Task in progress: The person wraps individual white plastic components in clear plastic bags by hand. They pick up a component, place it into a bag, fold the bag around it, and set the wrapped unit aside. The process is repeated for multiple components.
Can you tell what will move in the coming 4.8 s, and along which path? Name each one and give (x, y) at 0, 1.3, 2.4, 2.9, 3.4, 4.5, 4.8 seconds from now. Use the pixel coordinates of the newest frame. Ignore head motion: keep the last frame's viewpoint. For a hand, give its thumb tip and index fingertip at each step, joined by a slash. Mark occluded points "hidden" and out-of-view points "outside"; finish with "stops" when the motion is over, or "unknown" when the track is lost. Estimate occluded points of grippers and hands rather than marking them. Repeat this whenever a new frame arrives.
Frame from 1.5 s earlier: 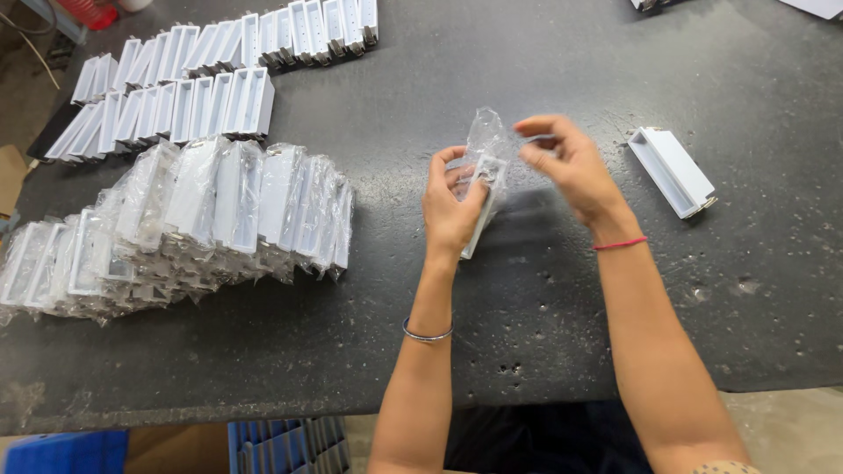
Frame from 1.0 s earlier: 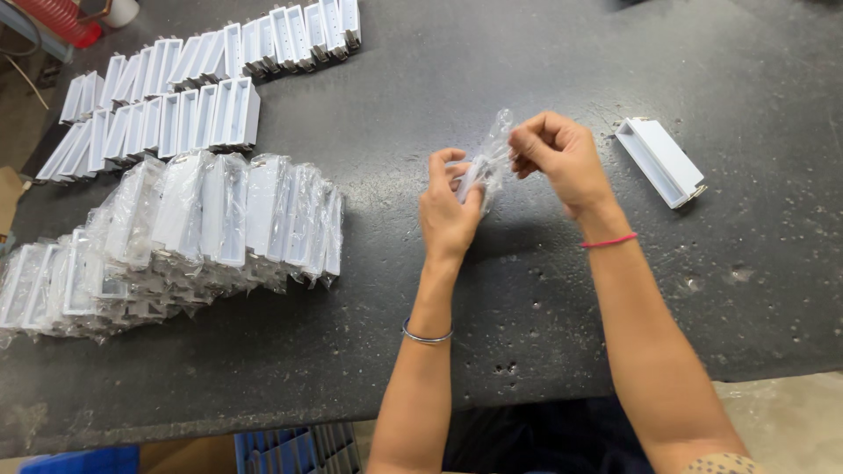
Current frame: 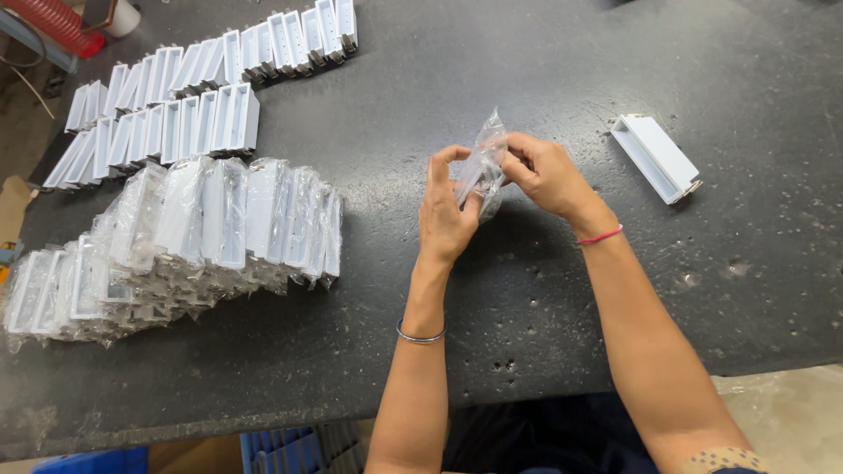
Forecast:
left hand: (479, 189)/(463, 152) (484, 194)/(485, 166) (486, 199)/(488, 161) (482, 192)/(484, 165) (482, 195)/(479, 161) (489, 199)/(488, 191) (490, 196)/(494, 190)
right hand: (500, 156)/(487, 149) (509, 164)/(489, 166) (499, 160)/(500, 156) (516, 156)/(500, 161) (501, 169)/(490, 161) (497, 164)/(496, 161) (498, 165)/(499, 162)

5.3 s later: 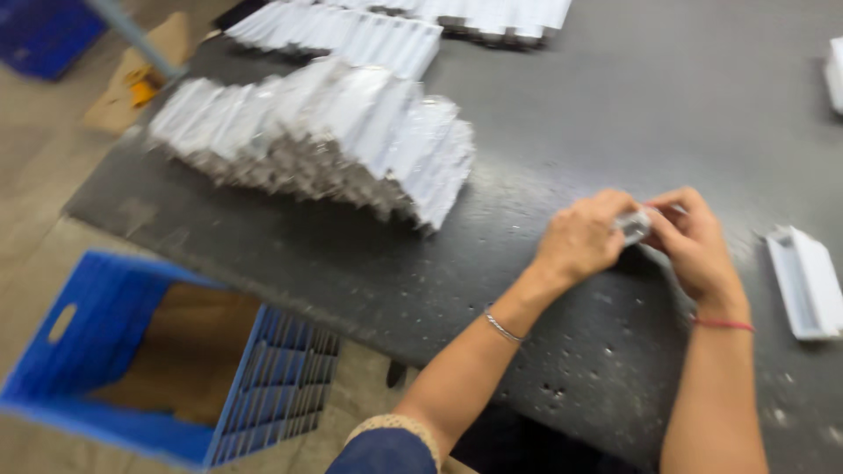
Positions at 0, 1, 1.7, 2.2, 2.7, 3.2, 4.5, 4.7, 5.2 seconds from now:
white plastic component in clear bag: (631, 228) (579, 96) (266, 86) hidden hidden hidden hidden (263, 92) (263, 92)
crumpled clear plastic bag: hidden hidden hidden hidden hidden hidden (729, 290) (647, 195) (656, 195)
left hand: (619, 229)/(631, 207) (560, 123)/(567, 97) (274, 33)/(253, 30) (594, 179)/(594, 152) (600, 228)/(608, 219) (584, 234)/(596, 236) (630, 191)/(637, 174) (620, 207)/(631, 155) (613, 168)/(583, 179)
right hand: (649, 211)/(650, 205) (667, 193)/(659, 185) (655, 193)/(649, 190) (620, 232)/(616, 222) outside outside (779, 345)/(795, 325) (692, 213)/(696, 200) (737, 177)/(743, 186)

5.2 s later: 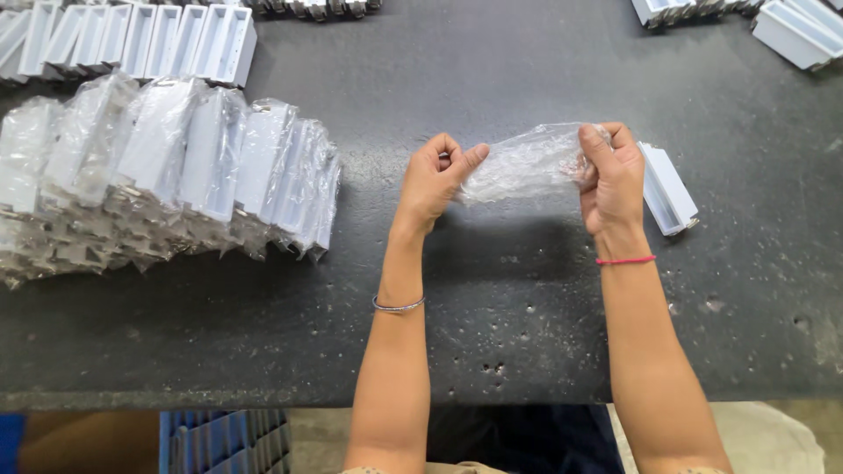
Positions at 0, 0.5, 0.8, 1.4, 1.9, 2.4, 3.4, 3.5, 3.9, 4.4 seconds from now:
crumpled clear plastic bag: (527, 165) (520, 193) (682, 384) hidden hidden hidden hidden hidden hidden hidden
clear plastic bag: hidden hidden hidden hidden hidden (760, 469) (506, 207) (514, 218) (516, 219) (534, 173)
left hand: (483, 150)/(459, 167) (491, 177)/(478, 175) (550, 258)/(559, 244) (544, 226)/(543, 216) (544, 228)/(541, 218) (547, 214)/(555, 212) (488, 152)/(482, 148) (505, 163)/(496, 156) (495, 157)/(489, 151) (479, 166)/(474, 152)
right hand: (586, 131)/(592, 137) (524, 225)/(584, 176) (696, 398)/(699, 367) (709, 443)/(723, 428) (671, 465)/(689, 452) outside/(831, 473) (558, 163)/(566, 138) (544, 177)/(552, 155) (561, 161)/(557, 166) (593, 139)/(594, 153)

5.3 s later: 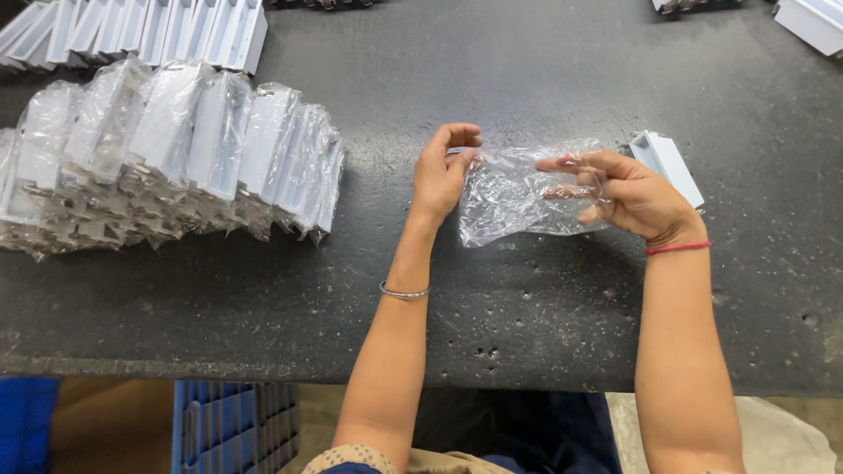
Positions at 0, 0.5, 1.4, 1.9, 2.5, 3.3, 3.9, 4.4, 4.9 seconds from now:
white plastic component: (669, 169) (669, 169) (669, 169) (669, 169) (647, 162) (532, 179) (457, 143) (441, 142) (441, 142)
clear plastic bag: (527, 192) (518, 178) (518, 165) (468, 158) (456, 177) (458, 154) (453, 145) (456, 138) (448, 135)
left hand: (474, 155)/(477, 133) (448, 128)/(446, 120) (461, 145)/(461, 151) (413, 135)/(398, 138) (520, 211)/(519, 145) (524, 166)/(521, 134) (531, 154)/(530, 127) (534, 150)/(535, 121) (502, 136)/(509, 110)
right hand: (583, 189)/(554, 155) (525, 220)/(524, 139) (530, 219)/(528, 141) (582, 172)/(605, 122) (652, 168)/(648, 153) (551, 164)/(523, 164) (516, 172)/(517, 157) (516, 190)/(509, 181) (483, 202)/(486, 181)

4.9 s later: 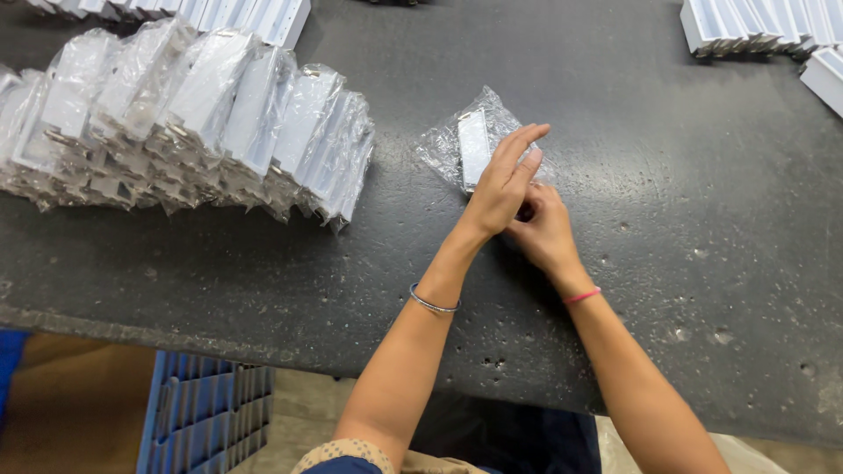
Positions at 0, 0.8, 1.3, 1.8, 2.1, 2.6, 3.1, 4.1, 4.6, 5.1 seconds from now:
white plastic component: (474, 150) (522, 263) (529, 223) (550, 209) (543, 224) (540, 258) (559, 203) (541, 228) (529, 214) (550, 200)
clear plastic bag: (477, 145) (512, 255) (523, 221) (534, 192) (529, 217) (518, 251) (551, 181) (535, 222) (525, 209) (555, 193)
left hand: (535, 154)/(544, 129) (545, 213)/(514, 189) (538, 173)/(538, 173) (484, 143)/(490, 132) (515, 161)/(509, 152) (522, 184)/(530, 162) (539, 201)/(526, 178) (548, 190)/(540, 173) (544, 189)/(534, 156) (549, 196)/(536, 167)
right hand: (502, 215)/(508, 196) (553, 204)/(545, 201) (563, 184)/(539, 172) (570, 185)/(557, 175) (556, 197)/(543, 185) (539, 222)/(521, 214) (586, 176)/(567, 169) (558, 200)/(542, 180) (560, 200)/(555, 168) (606, 162)/(601, 160)

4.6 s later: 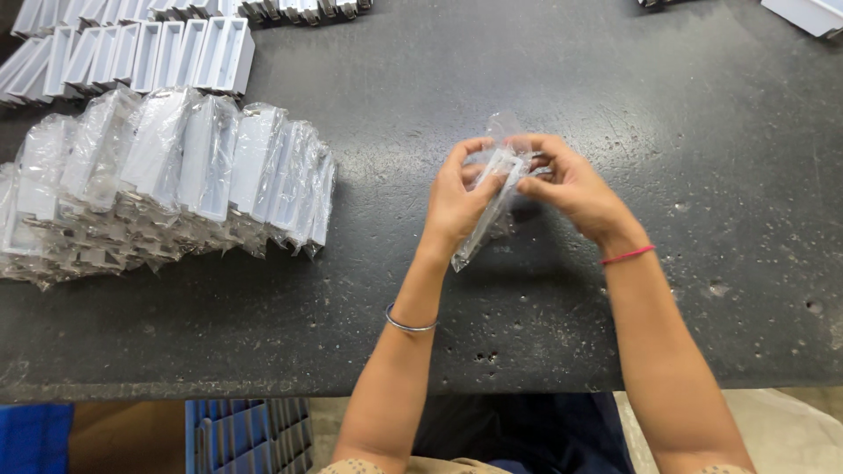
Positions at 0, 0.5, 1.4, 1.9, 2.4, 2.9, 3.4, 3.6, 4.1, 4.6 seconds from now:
white plastic component: (489, 200) (504, 183) (506, 178) (507, 180) (505, 180) (508, 177) (510, 177) (511, 175) (515, 183) (527, 157)
clear plastic bag: (491, 195) (518, 173) (512, 173) (515, 175) (510, 175) (511, 173) (513, 175) (514, 173) (515, 181) (527, 157)
left hand: (505, 172)/(491, 141) (513, 178)/(494, 151) (510, 184)/(506, 147) (502, 183)/(518, 153) (504, 178)/(516, 154) (509, 182)/(515, 151) (508, 178)/(517, 153) (514, 177)/(518, 157) (523, 197)/(520, 152) (524, 187)/(509, 132)
right hand: (522, 179)/(513, 148) (561, 132)/(557, 131) (533, 157)/(522, 141) (526, 160)/(519, 154) (541, 152)/(517, 155) (528, 163)/(518, 156) (533, 165)/(519, 156) (526, 170)/(518, 157) (523, 177)/(526, 166) (532, 155)/(526, 139)

